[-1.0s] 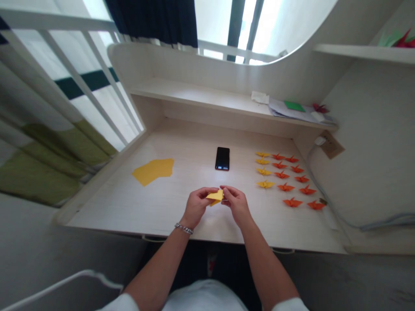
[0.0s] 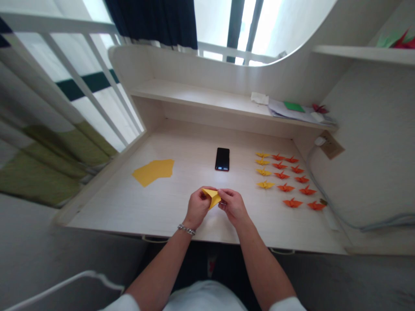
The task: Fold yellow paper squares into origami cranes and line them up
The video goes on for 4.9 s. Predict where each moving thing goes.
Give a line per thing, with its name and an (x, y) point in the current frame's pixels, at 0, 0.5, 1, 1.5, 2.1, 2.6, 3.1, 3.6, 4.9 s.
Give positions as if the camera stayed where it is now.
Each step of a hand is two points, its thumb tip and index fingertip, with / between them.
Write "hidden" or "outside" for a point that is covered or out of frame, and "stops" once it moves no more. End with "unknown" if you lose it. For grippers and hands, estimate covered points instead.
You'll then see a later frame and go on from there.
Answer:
partly folded yellow origami paper: (213, 198) (214, 198) (214, 198) (214, 200) (214, 200) (214, 200) (214, 201) (215, 201) (218, 205)
left hand: (214, 196)/(216, 191) (215, 194)/(215, 190) (218, 193)/(217, 190) (219, 197)/(218, 191) (218, 196)/(215, 190) (217, 195)/(216, 191) (218, 198)/(218, 192) (220, 203)/(221, 194) (221, 204)/(223, 208)

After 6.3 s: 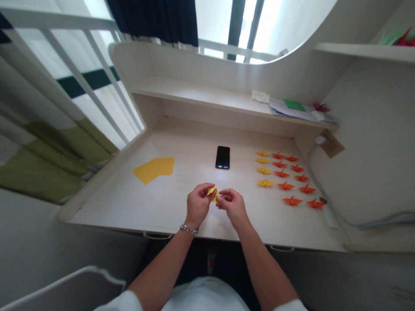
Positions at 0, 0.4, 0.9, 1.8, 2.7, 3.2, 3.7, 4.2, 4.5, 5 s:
partly folded yellow origami paper: (214, 194) (214, 193) (214, 194) (218, 194) (220, 197) (219, 194) (218, 195) (217, 194) (219, 198) (221, 203)
left hand: (217, 191)/(214, 186) (215, 190)/(213, 185) (216, 190)/(214, 186) (220, 196)/(218, 183) (218, 195)/(219, 190) (217, 193)/(217, 189) (218, 193)/(218, 192) (219, 193)/(218, 193) (220, 194)/(220, 197) (223, 199)/(223, 202)
right hand: (216, 198)/(220, 194) (222, 197)/(221, 196) (218, 196)/(217, 203) (221, 192)/(221, 190) (218, 195)/(220, 195) (220, 191)/(216, 193) (220, 192)/(214, 195) (219, 192)/(213, 194) (221, 190)/(218, 189) (222, 190)/(220, 191)

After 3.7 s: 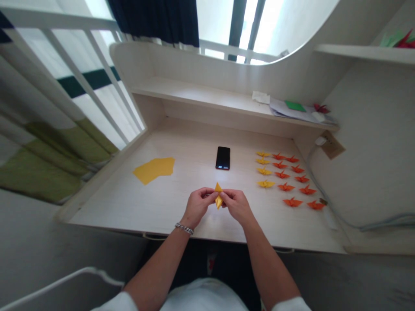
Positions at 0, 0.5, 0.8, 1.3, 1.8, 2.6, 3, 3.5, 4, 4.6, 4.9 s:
left hand: (218, 194)/(219, 193) (219, 194)/(219, 194) (221, 195)/(220, 198) (224, 200)/(224, 203) (222, 196)/(222, 197) (220, 195)/(218, 190) (222, 196)/(219, 190) (224, 201)/(218, 192) (223, 202)/(222, 207) (217, 197)/(216, 194) (217, 198)/(217, 197)
right hand: (220, 193)/(215, 196) (219, 193)/(214, 195) (221, 191)/(218, 190) (222, 191)/(221, 192) (224, 188)/(221, 188) (222, 192)/(220, 192) (221, 191)/(219, 192) (222, 189)/(221, 189) (224, 189)/(222, 189) (221, 197)/(219, 193) (223, 200)/(221, 195)

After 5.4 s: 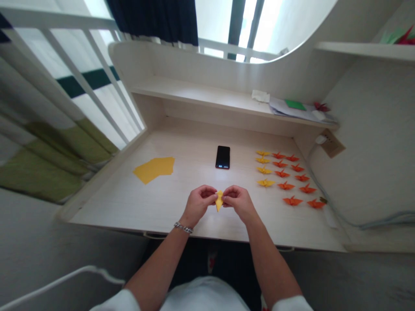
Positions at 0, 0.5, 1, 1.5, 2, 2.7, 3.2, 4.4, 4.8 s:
partly folded yellow origami paper: (219, 200) (221, 193) (221, 193) (223, 190) (221, 189) (222, 181) (222, 182) (222, 187) (221, 186)
left hand: (219, 196)/(217, 193) (222, 197)/(220, 198) (219, 187)/(218, 190) (224, 182)/(223, 184) (224, 181)/(223, 182) (223, 185)/(219, 179) (222, 185)/(219, 181) stops
right hand: (222, 198)/(225, 195) (223, 192)/(227, 187) (224, 189)/(224, 191) (224, 184)/(224, 187) (223, 183)/(223, 186) (225, 182)/(225, 178) (224, 183)/(224, 178) (223, 186)/(229, 187) (222, 186)/(225, 183)

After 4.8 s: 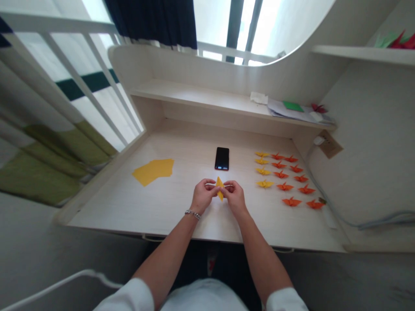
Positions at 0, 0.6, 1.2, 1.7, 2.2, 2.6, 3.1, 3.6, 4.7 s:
right hand: (221, 188)/(224, 185) (221, 187)/(220, 186) (223, 186)/(225, 181) (222, 189)/(225, 187) (225, 186)/(224, 187) (222, 191)/(225, 188) (220, 190)/(225, 185) (220, 188)/(221, 190) (217, 193)/(219, 196)

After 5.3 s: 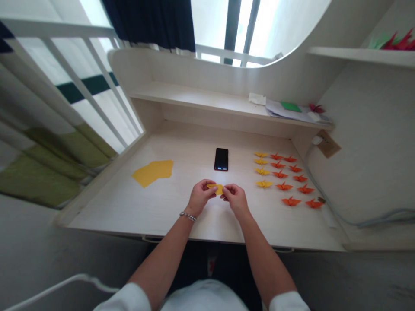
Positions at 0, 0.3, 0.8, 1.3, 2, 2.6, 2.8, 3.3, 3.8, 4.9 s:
left hand: (219, 187)/(216, 184) (221, 190)/(219, 185) (221, 191)/(220, 187) (221, 193)/(220, 190) (219, 194)/(220, 191) (218, 192)/(219, 191) (218, 192)/(219, 190) (218, 192)/(219, 191) (216, 191)/(217, 188) (219, 192)/(217, 188)

